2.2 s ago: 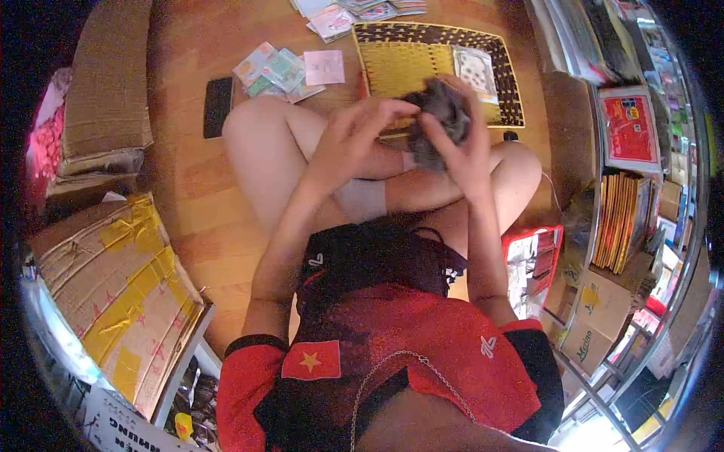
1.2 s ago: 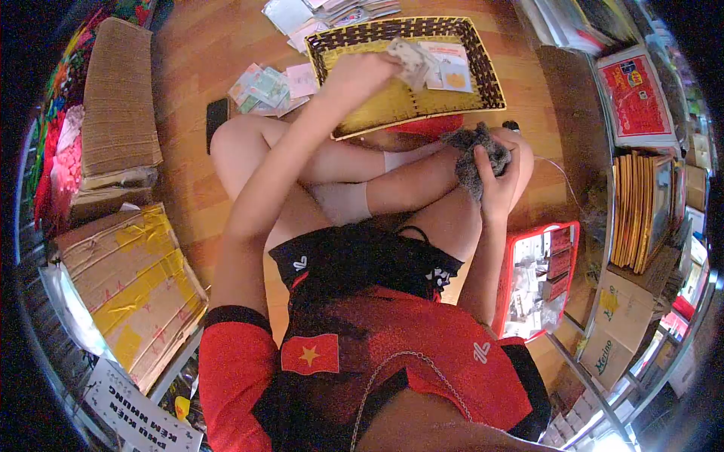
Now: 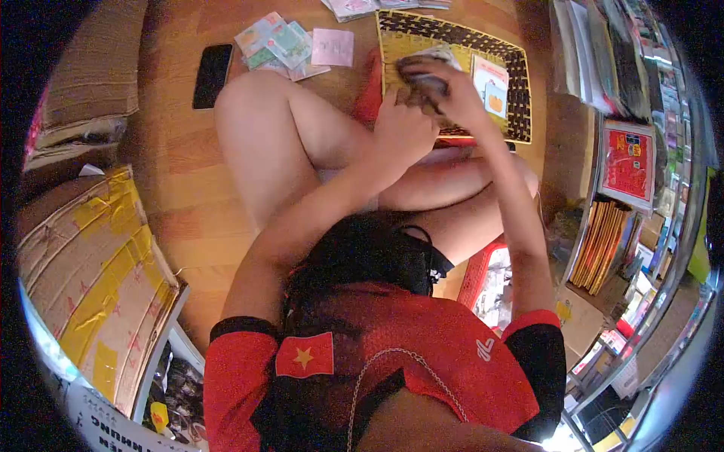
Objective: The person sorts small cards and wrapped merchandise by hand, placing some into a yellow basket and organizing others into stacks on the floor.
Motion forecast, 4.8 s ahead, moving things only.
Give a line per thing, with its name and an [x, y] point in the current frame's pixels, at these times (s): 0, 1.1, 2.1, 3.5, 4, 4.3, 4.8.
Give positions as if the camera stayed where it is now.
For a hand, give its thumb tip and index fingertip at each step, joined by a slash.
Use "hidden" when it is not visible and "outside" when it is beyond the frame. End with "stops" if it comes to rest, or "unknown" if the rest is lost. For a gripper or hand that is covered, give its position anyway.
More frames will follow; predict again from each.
gray cleaning cloth: [421, 81] [414, 76] [441, 88] [447, 78] [462, 69] [435, 92] [447, 88]
clear packet with dotted card and white back: [436, 59] [437, 61] [433, 81] [431, 85] [433, 80] [442, 71] [438, 70]
left hand: [432, 124]/[414, 129] [430, 131]/[419, 132] [420, 63]/[419, 60] [415, 69]/[417, 63] [424, 61]/[421, 59] [422, 62]/[419, 60] [417, 60]/[414, 61]
right hand: [430, 88]/[416, 66] [426, 88]/[405, 72] [442, 93]/[437, 74] [445, 79]/[444, 62] [455, 68]/[461, 57] [442, 92]/[432, 77] [459, 99]/[443, 91]

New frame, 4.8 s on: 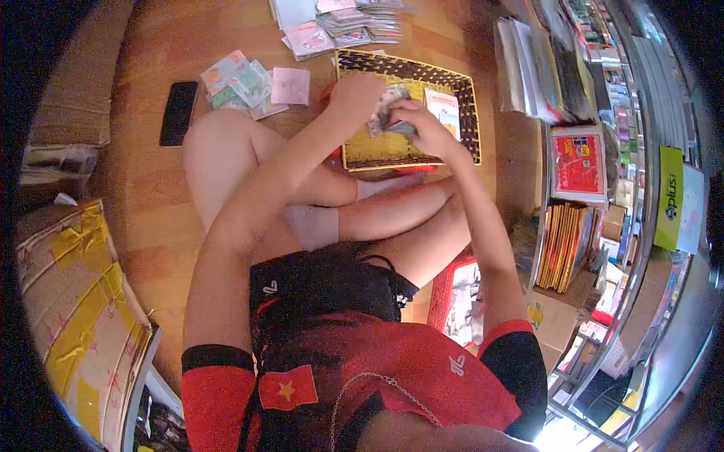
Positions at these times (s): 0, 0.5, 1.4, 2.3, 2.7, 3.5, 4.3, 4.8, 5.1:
gray cleaning cloth: [397, 120] [397, 118] [400, 121] [391, 102] [396, 98] [395, 89] [473, 152] [407, 117] [388, 89]
clear packet with dotted card and white back: [388, 104] [388, 105] [390, 106] [383, 108] [384, 110] [385, 111] [390, 93] [382, 103] [373, 104]
left hand: [369, 95]/[366, 96] [370, 96]/[367, 95] [368, 99]/[370, 93] [367, 99]/[369, 93] [370, 97]/[367, 93] [369, 95]/[366, 95] [392, 94]/[368, 97] [368, 133]/[356, 130] [363, 141]/[359, 128]
right hand: [409, 129]/[394, 122] [411, 126]/[393, 117] [409, 137]/[393, 117] [396, 107]/[394, 95] [399, 103]/[400, 91] [392, 97]/[398, 87] [476, 142]/[474, 132] [403, 126]/[411, 109] [388, 99]/[389, 82]

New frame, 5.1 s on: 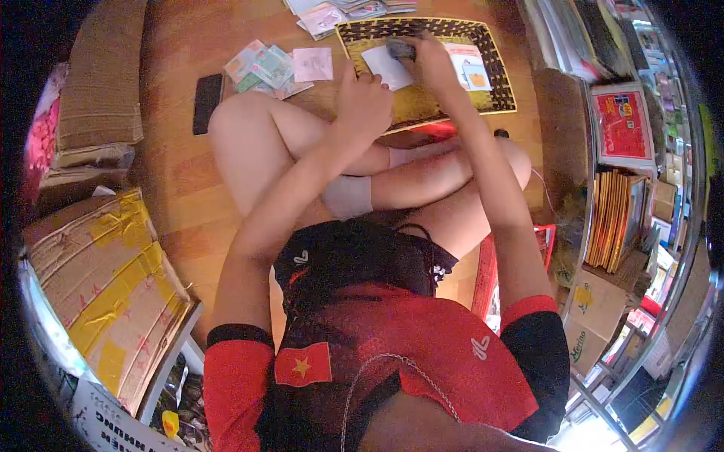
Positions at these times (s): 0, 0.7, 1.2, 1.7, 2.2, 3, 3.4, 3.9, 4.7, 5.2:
gray cleaning cloth: [402, 51] [417, 61] [417, 52] [423, 64] [446, 85] [413, 81] [405, 67] [405, 79] [399, 64] [406, 56]
clear packet with dotted card and white back: [387, 67] [392, 67] [393, 70] [393, 67] [397, 65] [396, 54] [408, 61] [408, 62] [412, 67] [414, 61]
left hand: [382, 104]/[377, 92] [382, 106]/[374, 97] [386, 106]/[379, 99] [387, 108]/[380, 100] [388, 102]/[381, 92] [395, 90]/[411, 88] [397, 68]/[400, 57] [405, 81]/[402, 62] [392, 60]/[381, 60] [401, 52]/[387, 57]
right hand: [404, 61]/[402, 44] [412, 73]/[418, 60] [408, 59]/[419, 54] [416, 73]/[429, 70] [440, 94]/[443, 83] [431, 87]/[418, 65] [435, 88]/[418, 70] [437, 88]/[420, 69] [437, 82]/[422, 68] [428, 74]/[423, 66]

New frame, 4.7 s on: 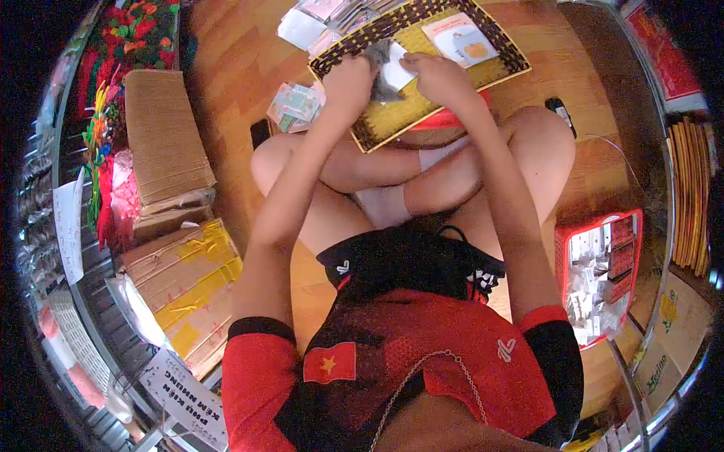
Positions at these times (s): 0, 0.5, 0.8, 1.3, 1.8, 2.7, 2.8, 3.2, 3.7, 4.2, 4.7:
gray cleaning cloth: [379, 70] [381, 60] [398, 78] [369, 56] [252, 62] [288, 42] [362, 31] [524, 15] [536, 20] [392, 70] [394, 70]
clear packet with dotted card and white back: [395, 67] [395, 60] [378, 59] [388, 58] [263, 27] [303, 109] stops
white card packet with orange picture: [459, 42] [459, 42] [459, 42] [459, 42] [459, 42] [459, 42] [459, 42] [463, 42] [417, 48] [378, 69] [384, 70]
left hand: [369, 70]/[361, 74] [372, 59]/[365, 69] [392, 92]/[384, 92] [384, 83]/[365, 54] [260, 47]/[258, 49] [249, 28]/[265, 26] [341, 6]/[358, 9] [451, 46]/[446, 24] [414, 66]/[420, 53] [373, 106]/[368, 107] [372, 113]/[369, 107]
right hand: [424, 72]/[408, 64] [411, 68]/[408, 61] [417, 73]/[414, 66] [414, 70]/[404, 59] [431, 47]/[431, 9] [444, 35]/[463, 3] [403, 55]/[416, 9] [518, 15]/[539, 5] [534, 19]/[554, 20] [398, 84]/[393, 57] [411, 75]/[390, 59]

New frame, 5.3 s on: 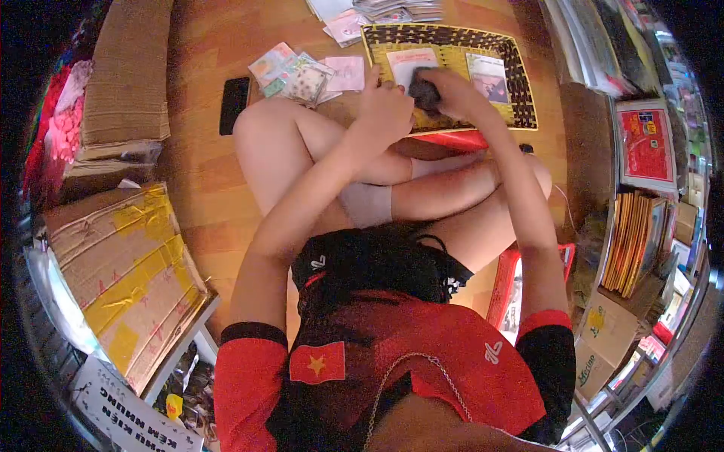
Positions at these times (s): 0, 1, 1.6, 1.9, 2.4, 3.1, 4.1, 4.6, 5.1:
gray cleaning cloth: [424, 90] [426, 93] [413, 78] [435, 69] [422, 56] [412, 66] [427, 56] [417, 69] [416, 80]
left hand: [402, 114]/[397, 107] [406, 117]/[399, 108] [408, 111]/[398, 103] [411, 108]/[401, 102] [412, 107]/[400, 98] [401, 78]/[397, 76] [389, 66]/[401, 40] [393, 58]/[399, 38] [392, 66]/[397, 38]
right hand: [432, 102]/[418, 78] [444, 109]/[412, 89] [434, 92]/[399, 73] [448, 88]/[425, 58] [424, 78]/[406, 51] [418, 80]/[392, 67] [439, 79]/[412, 56] [423, 85]/[409, 66] [424, 93]/[420, 84]

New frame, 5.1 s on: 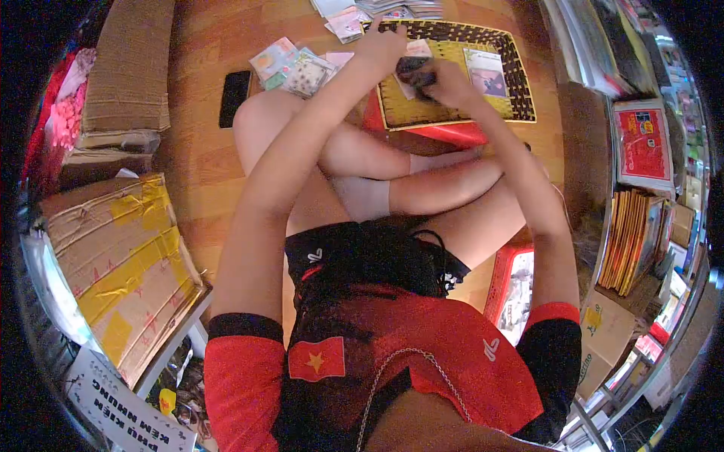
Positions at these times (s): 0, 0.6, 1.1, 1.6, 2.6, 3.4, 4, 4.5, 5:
gray cleaning cloth: [415, 75] [412, 67] [415, 91] [508, 109] [422, 64] [418, 57] [429, 82] stops
white card packet with orange picture: [413, 68] [411, 73] [417, 64] [420, 72] [396, 64] [394, 60] [405, 64] [407, 62] [413, 60]
left hand: [392, 61]/[398, 33] [398, 52]/[399, 39] [390, 62]/[399, 43] [432, 92]/[429, 73] [391, 80]/[391, 80] [392, 88]/[391, 84] stops
right hand: [423, 87]/[419, 78] [419, 80]/[414, 63] [423, 99]/[418, 87] [501, 107]/[506, 90] [428, 89]/[415, 58] [416, 80]/[407, 47] [432, 107]/[421, 77] [425, 107]/[415, 72] [414, 105]/[421, 81]

